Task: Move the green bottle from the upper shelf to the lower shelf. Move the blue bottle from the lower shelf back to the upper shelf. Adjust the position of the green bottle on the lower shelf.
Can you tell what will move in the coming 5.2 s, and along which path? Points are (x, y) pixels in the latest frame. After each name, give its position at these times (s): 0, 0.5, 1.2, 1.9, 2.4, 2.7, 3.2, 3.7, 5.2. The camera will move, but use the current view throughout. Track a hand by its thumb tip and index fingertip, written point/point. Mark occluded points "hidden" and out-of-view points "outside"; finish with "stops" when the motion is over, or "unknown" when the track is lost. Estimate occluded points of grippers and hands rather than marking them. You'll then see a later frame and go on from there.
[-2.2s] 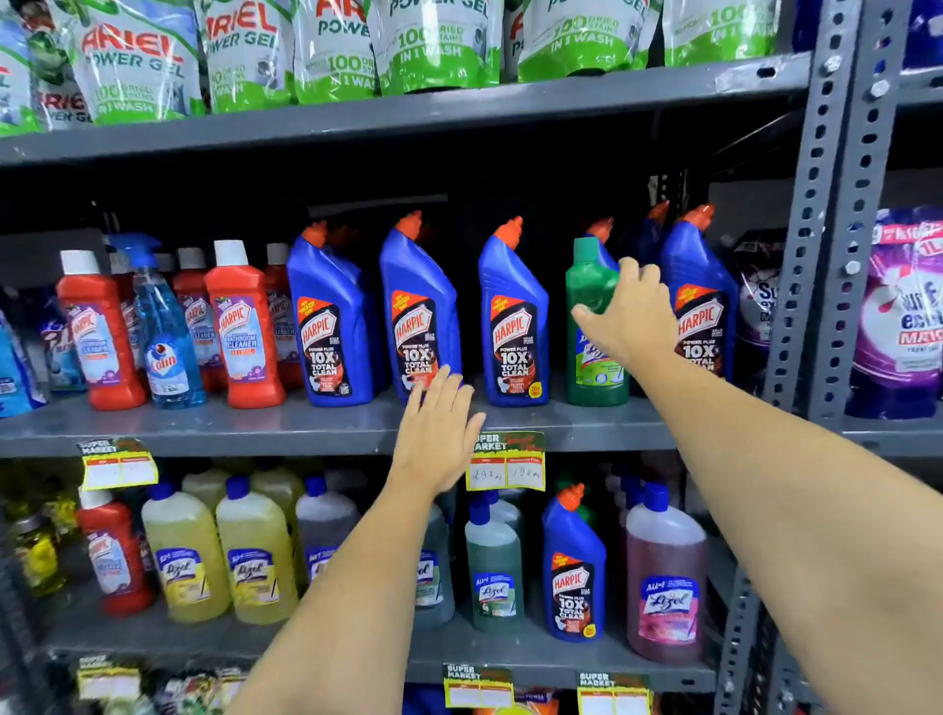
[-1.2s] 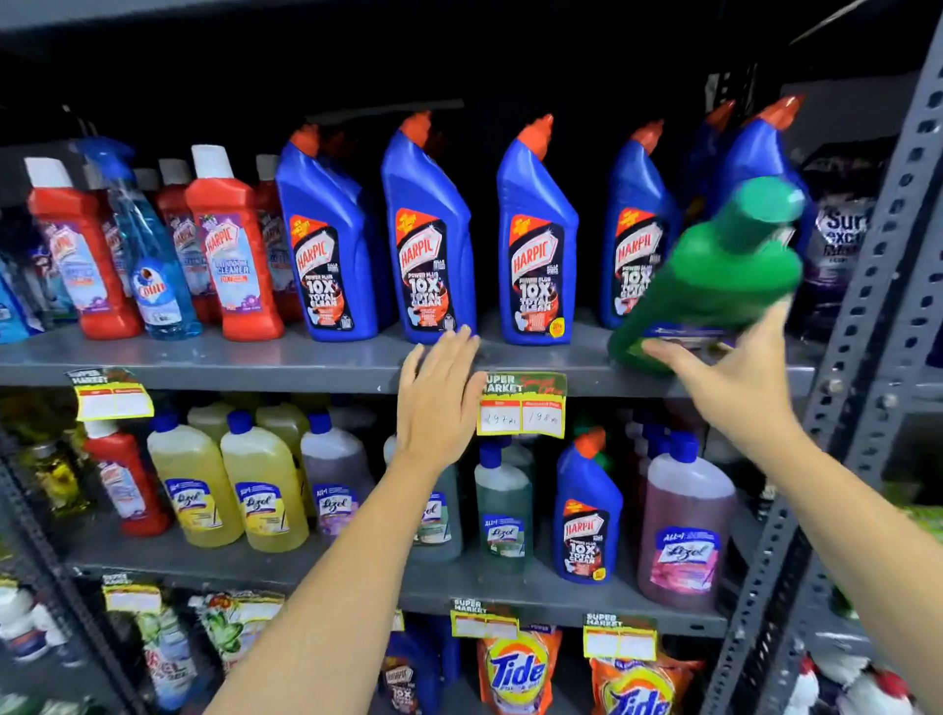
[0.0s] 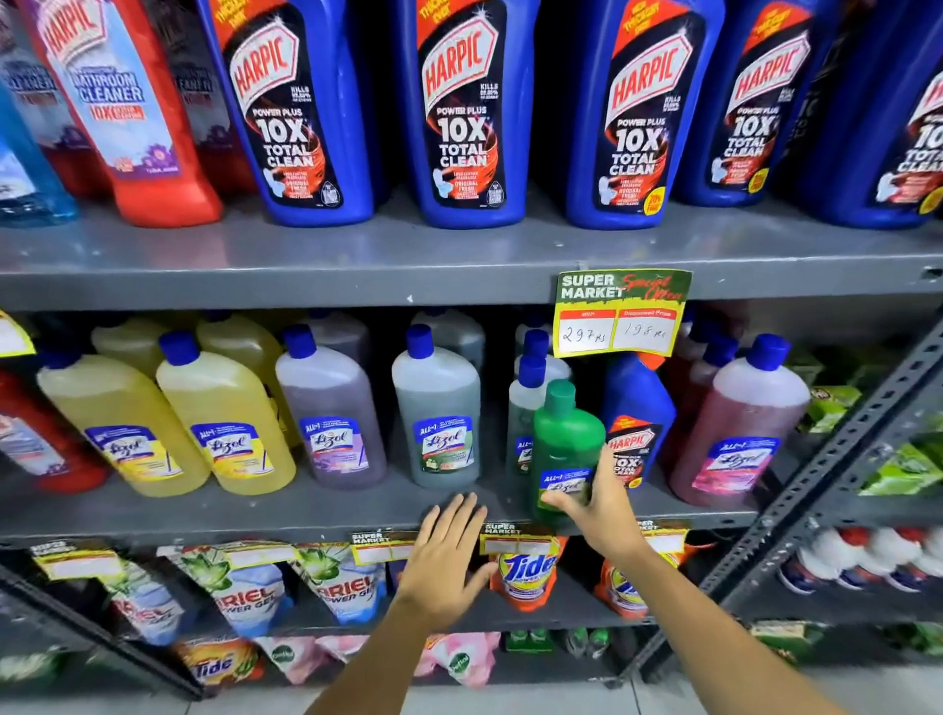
blue Harpic toilet cleaner bottle: (637, 419) (637, 419) (640, 419) outside (858, 48) (874, 40) (829, 45) (830, 40) (798, 140)
left hand: (496, 557)/(483, 501) (497, 558)/(482, 501) (499, 548)/(484, 492) (559, 272)/(522, 245) (556, 270)/(524, 247) (558, 269)/(526, 246) (543, 275)/(524, 241) (547, 269)/(524, 237) (491, 548)/(480, 501)
right hand: (548, 500)/(570, 449) (647, 474)/(669, 456) (604, 419)/(655, 383) outside (789, 20)/outside (728, 177)/outside (694, 187)/(847, 93) (695, 192)/(838, 95) (516, 497)/(586, 452)

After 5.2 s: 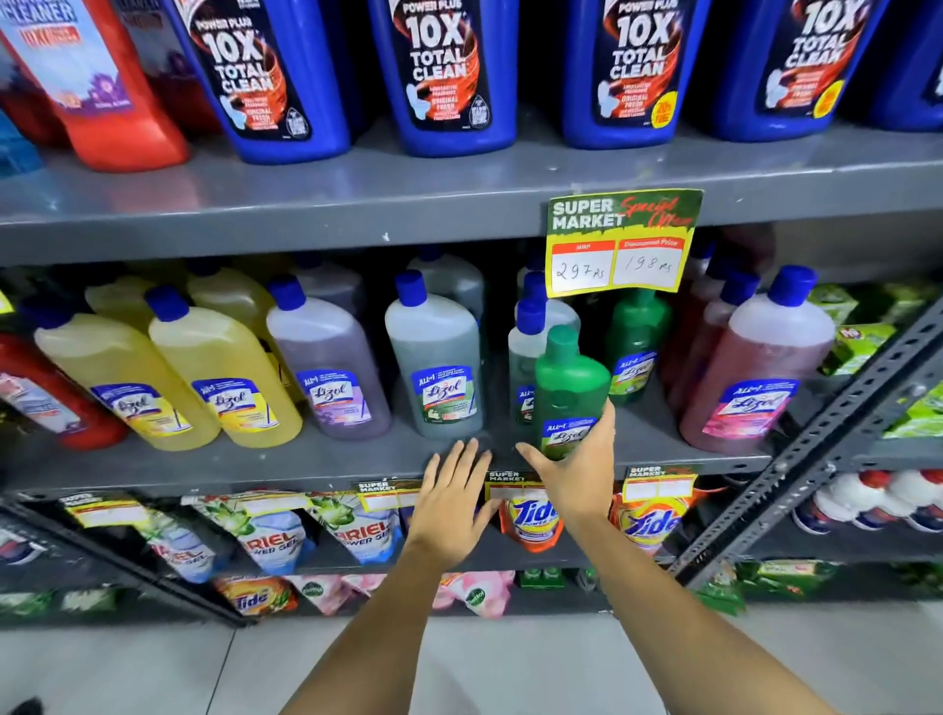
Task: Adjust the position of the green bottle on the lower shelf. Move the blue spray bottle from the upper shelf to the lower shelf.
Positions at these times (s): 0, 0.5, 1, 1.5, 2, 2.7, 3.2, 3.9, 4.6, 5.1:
green Lizol bottle: (569, 398) (623, 381) (646, 375) (653, 382) (653, 382) hidden hidden hidden hidden hidden
blue Colin spray bottle: outside outside outside outside outside outside outside outside (9, 402) (138, 397)
left hand: (495, 495)/(484, 450) (493, 492)/(485, 449) (493, 492)/(484, 447) (489, 484)/(477, 442) (189, 337)/(190, 284) outside outside outside (30, 485)/(37, 445) (91, 502)/(88, 464)
right hand: (518, 445)/(590, 399) (571, 431)/(642, 405) (594, 426)/(654, 397) (596, 441)/(663, 410) (325, 265)/(331, 211) outside outside outside (24, 478)/(39, 420) (144, 457)/(163, 423)

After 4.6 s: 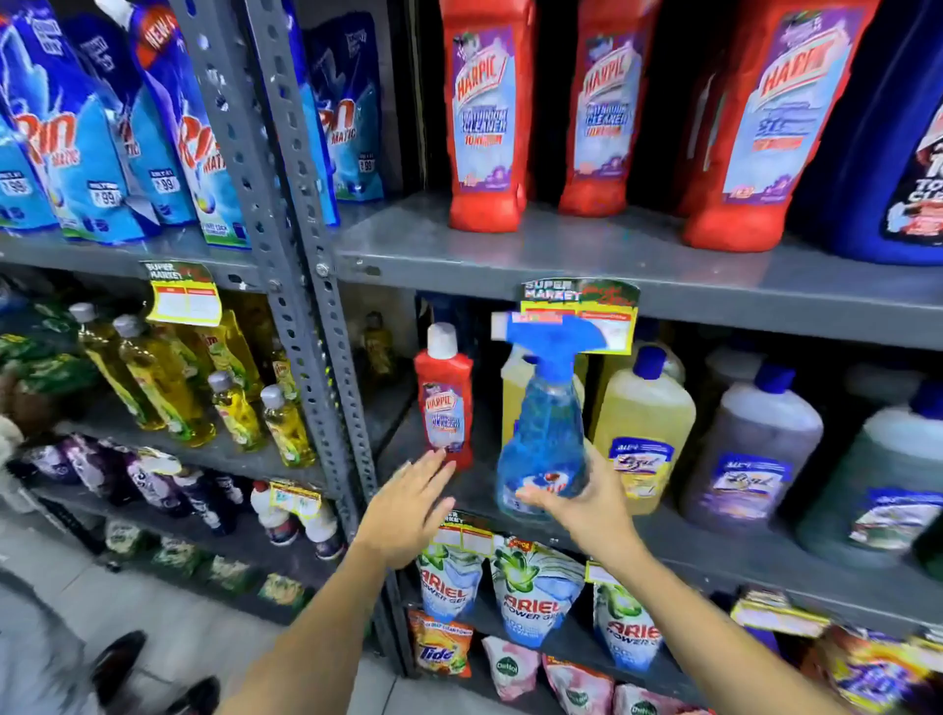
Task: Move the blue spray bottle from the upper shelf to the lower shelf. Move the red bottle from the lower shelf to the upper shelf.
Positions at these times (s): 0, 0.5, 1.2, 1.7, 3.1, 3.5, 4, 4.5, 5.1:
red Harpic bathroom cleaner bottle: (445, 401) (445, 401) (445, 401) (448, 397) (608, 93) (610, 99) (617, 100) (620, 101) (620, 92)
left hand: (453, 497)/(450, 459) (465, 524)/(454, 484) (456, 526)/(453, 486) (454, 533)/(452, 487) (477, 284)/(465, 252) (478, 281)/(466, 249) (476, 279)/(466, 248) (477, 279)/(467, 249) (444, 370)/(442, 319)
right hand: (518, 498)/(543, 447) (531, 495)/(553, 467) (447, 434)/(460, 411) (418, 410)/(460, 393) (576, 98)/(609, 89) (574, 172)/(645, 109) (579, 203)/(609, 158) (592, 206)/(612, 162) (683, 241)/(675, 243)

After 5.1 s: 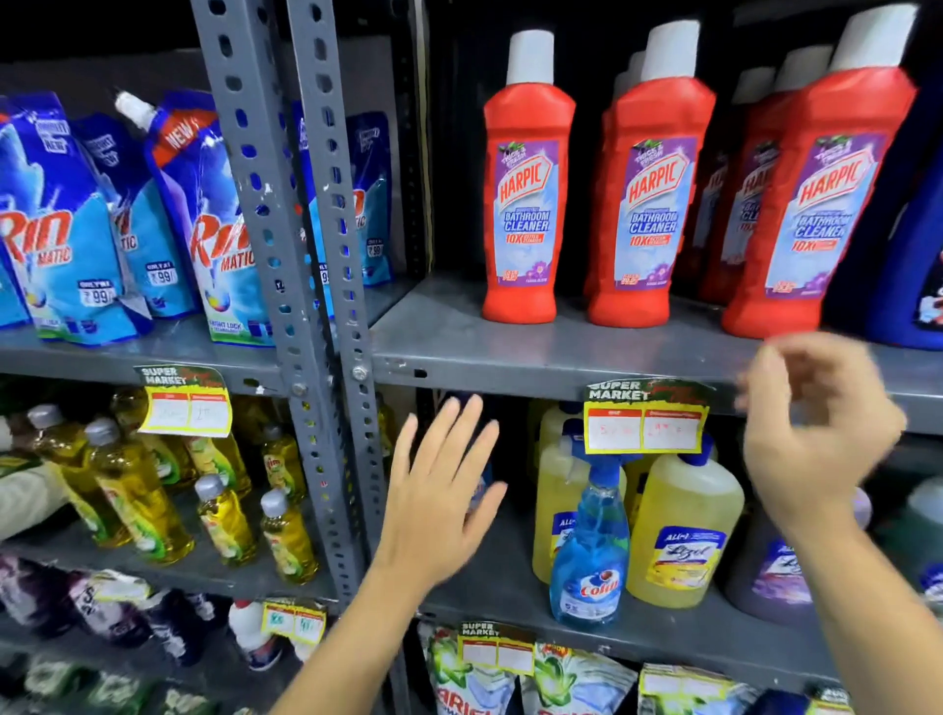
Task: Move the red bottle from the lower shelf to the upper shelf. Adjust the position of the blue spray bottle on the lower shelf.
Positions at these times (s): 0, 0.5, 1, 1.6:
blue Colin spray bottle: (592, 543) (592, 543) (530, 527) (450, 497)
left hand: (499, 478)/(492, 420) (484, 680)/(471, 626) (481, 643)/(472, 593) (480, 656)/(465, 589)
right hand: (775, 349)/(764, 350) (593, 575)/(616, 526) (531, 565)/(560, 530) (459, 527)/(486, 496)

